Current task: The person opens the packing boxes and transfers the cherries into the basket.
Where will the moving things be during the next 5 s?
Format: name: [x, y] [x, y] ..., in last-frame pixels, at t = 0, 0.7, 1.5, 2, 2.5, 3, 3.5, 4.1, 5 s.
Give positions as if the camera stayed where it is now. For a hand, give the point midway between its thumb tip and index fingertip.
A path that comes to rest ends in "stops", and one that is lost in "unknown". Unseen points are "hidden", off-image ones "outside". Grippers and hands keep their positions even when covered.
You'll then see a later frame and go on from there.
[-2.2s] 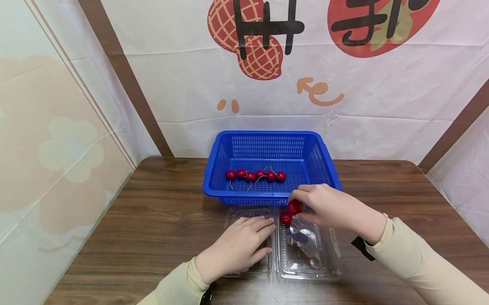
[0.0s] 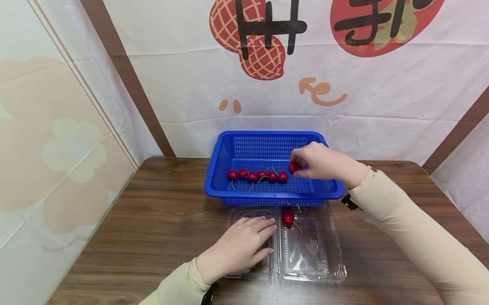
red cherry with stem: [294, 168] [288, 162] [281, 161] [285, 163] [289, 166] [291, 171] [290, 175] stops
right hand: [283, 171] [278, 166] [271, 165] [274, 167] [279, 169] [282, 173] [282, 176] stops

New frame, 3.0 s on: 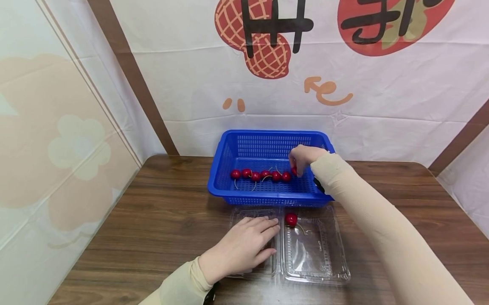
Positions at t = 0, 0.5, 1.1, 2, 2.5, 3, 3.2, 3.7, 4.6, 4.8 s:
right hand: [286, 173] [286, 176] [286, 177] [284, 177] [285, 173] [288, 167] [289, 163] [290, 159] [291, 168] [291, 174]

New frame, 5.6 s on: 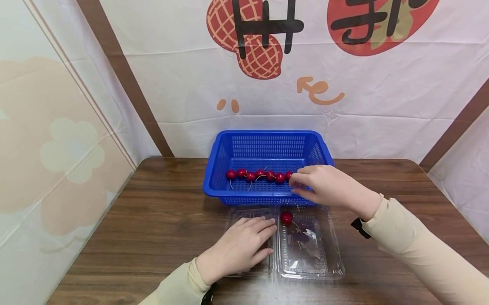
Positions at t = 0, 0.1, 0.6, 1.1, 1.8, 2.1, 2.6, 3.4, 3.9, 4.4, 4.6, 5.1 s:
red cherry with stem: [287, 218] [287, 218] [287, 218] [287, 218] [287, 219] [287, 221] [287, 222] [290, 220] [296, 217] [299, 211] [301, 205] [302, 192]
right hand: [282, 191] [282, 193] [282, 208] [281, 218] [278, 219] [277, 222] [276, 223] [278, 222] [284, 220] [287, 214] [288, 209] [289, 197]

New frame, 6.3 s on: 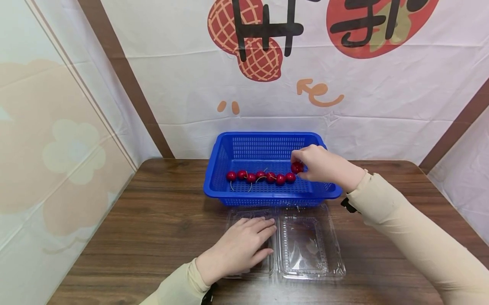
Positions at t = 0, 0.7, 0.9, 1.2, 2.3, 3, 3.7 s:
red cherry with stem: [297, 167] [291, 160] [289, 159] [286, 158] [292, 168] [296, 174] [297, 176]
right hand: [286, 171] [280, 164] [278, 163] [275, 162] [284, 169] [288, 173] [289, 175]

